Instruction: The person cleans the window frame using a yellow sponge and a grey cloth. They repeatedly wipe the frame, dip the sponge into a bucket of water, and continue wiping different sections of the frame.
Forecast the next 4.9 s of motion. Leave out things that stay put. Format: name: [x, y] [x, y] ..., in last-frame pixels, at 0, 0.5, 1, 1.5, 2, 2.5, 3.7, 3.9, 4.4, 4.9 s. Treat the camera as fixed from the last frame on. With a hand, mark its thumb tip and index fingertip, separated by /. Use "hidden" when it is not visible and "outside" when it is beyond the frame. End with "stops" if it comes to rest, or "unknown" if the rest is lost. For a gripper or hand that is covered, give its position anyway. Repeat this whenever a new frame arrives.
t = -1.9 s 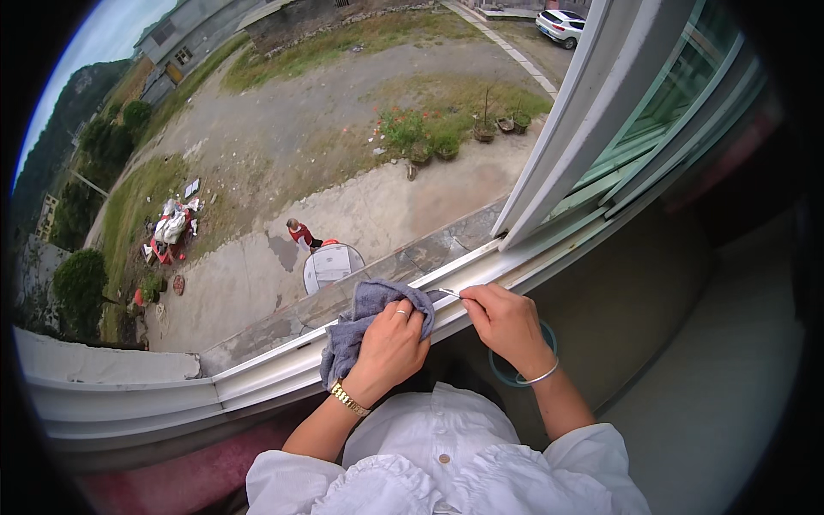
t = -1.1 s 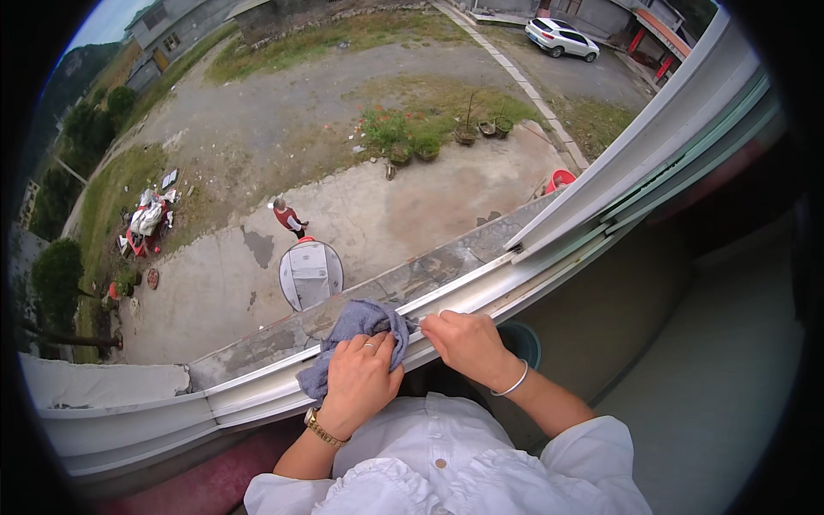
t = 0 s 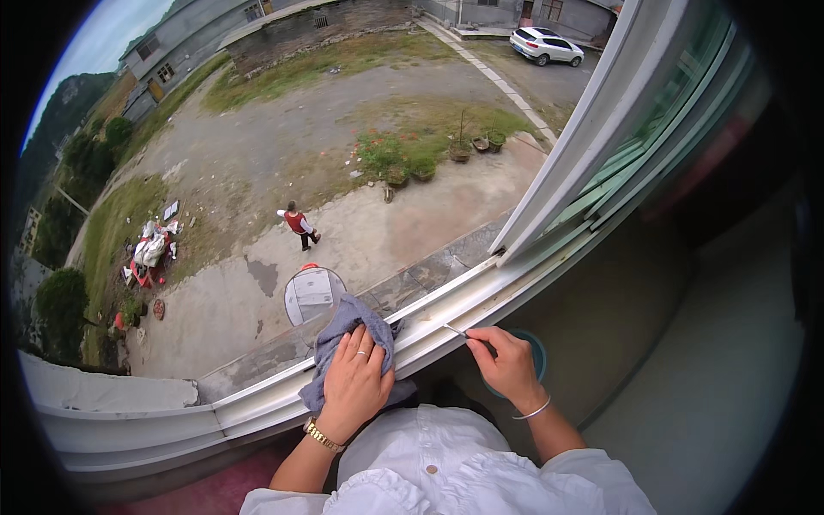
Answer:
grey cloth: [352, 345] [443, 284] [363, 342] [398, 325] [459, 290] [458, 307] [463, 299] [481, 286] [554, 256] [475, 308]
small black-handled screwdriver: [463, 335] [512, 324] [430, 325] [509, 298] [590, 343] [570, 343] hidden hidden hidden hidden
left hand: [392, 368]/[380, 344] [484, 308]/[484, 283] [393, 358]/[383, 347] [441, 343]/[433, 333] [512, 293]/[510, 285] [507, 329]/[515, 313] [497, 327]/[497, 320] [530, 302]/[532, 296] [573, 275]/[578, 260] [467, 352]/[468, 346]
right hand: [473, 343]/[474, 335] [521, 332]/[525, 325] [441, 325]/[443, 321] [510, 303]/[514, 298] [590, 348]/[595, 344] [571, 348]/[576, 344] [524, 301]/[525, 300] [556, 274]/[557, 272] [592, 244]/[597, 243] [511, 309]/[519, 312]

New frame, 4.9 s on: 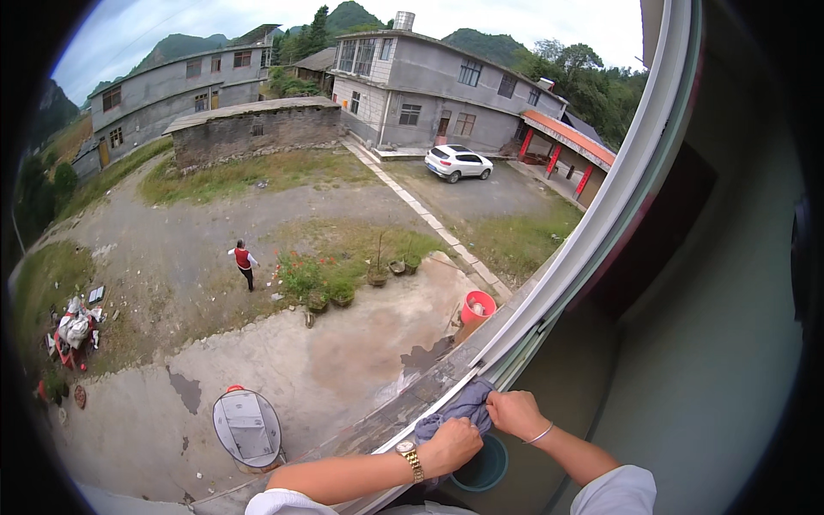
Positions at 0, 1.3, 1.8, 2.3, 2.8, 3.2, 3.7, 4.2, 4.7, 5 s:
grey cloth: [461, 412] [478, 395] [495, 380] [412, 462] [480, 397] [481, 375] [500, 366] [492, 382] [397, 476] [408, 464]
left hand: [465, 447]/[463, 442] [533, 367]/[530, 361] [500, 398]/[497, 397] [410, 473]/[419, 466] [485, 407]/[488, 400] [517, 382]/[523, 366] [527, 367]/[529, 363] [489, 406]/[494, 396] [380, 490]/[396, 483] [398, 486]/[412, 474]
right hand: [490, 406]/[497, 407] [531, 328]/[535, 317] [514, 357]/[510, 354] [448, 438]/[450, 433] [505, 376]/[507, 377] [519, 352]/[521, 353] [530, 338]/[532, 340] [508, 360]/[508, 359] [428, 455]/[430, 450] [438, 454]/[444, 447]

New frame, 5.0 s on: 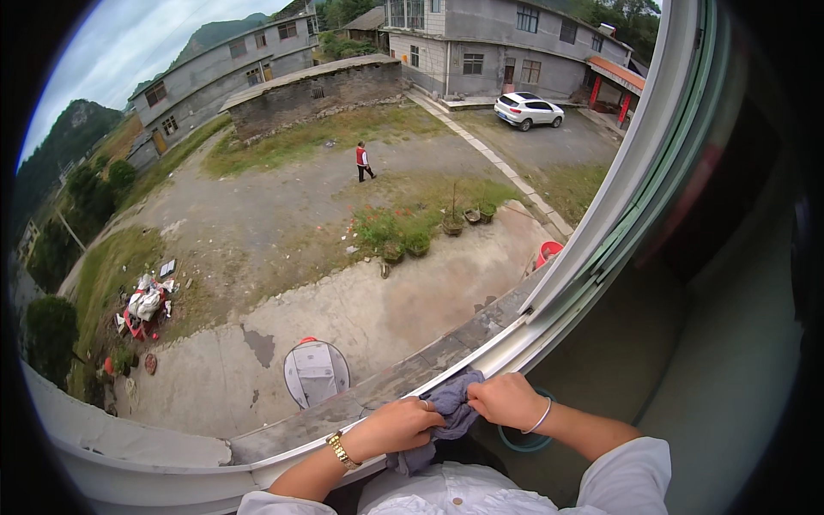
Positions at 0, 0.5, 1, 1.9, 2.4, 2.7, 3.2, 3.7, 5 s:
grey cloth: [440, 412] [508, 346] [549, 315] [522, 363] [449, 371] [461, 368] [464, 370] [468, 369] [471, 378]
small black-handled screwdriver: hidden hidden hidden [547, 352] [529, 340] [546, 363] [528, 335] [524, 326] hidden
left hand: [424, 434]/[442, 423] [530, 360]/[534, 353] [579, 322]/[581, 318] [548, 407]/[545, 397] [413, 324]/[421, 326] [466, 322]/[467, 306] [500, 338]/[509, 326] [504, 346]/[520, 333] [482, 333]/[494, 328]
right hand: [473, 405]/[481, 398] [554, 335]/[556, 333] [592, 297]/[593, 295] [548, 354]/[548, 345] [530, 346]/[531, 340] [549, 367]/[549, 361] [531, 347]/[533, 334] [528, 342]/[530, 333] [491, 336]/[498, 333]

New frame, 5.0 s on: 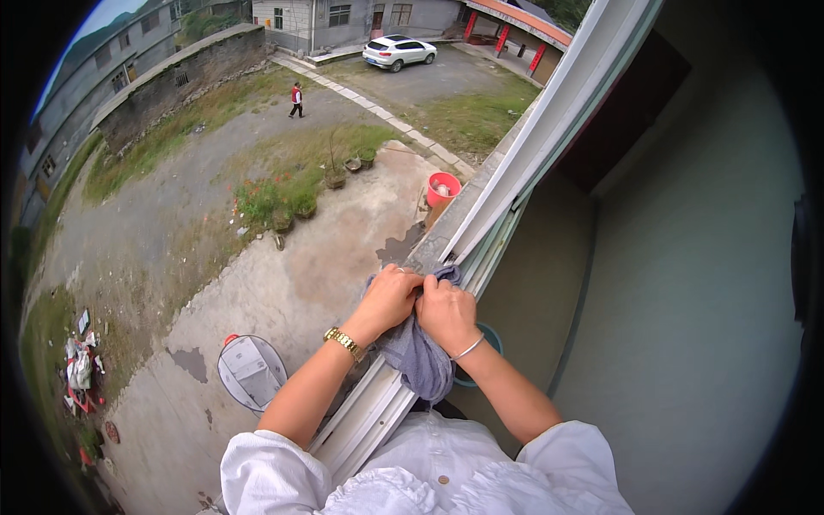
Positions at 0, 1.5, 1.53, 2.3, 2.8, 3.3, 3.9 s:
left hand: [414, 291]/[424, 282] [404, 305]/[412, 293] [404, 302]/[411, 289] [398, 298]/[411, 283] [396, 302]/[410, 286] stops

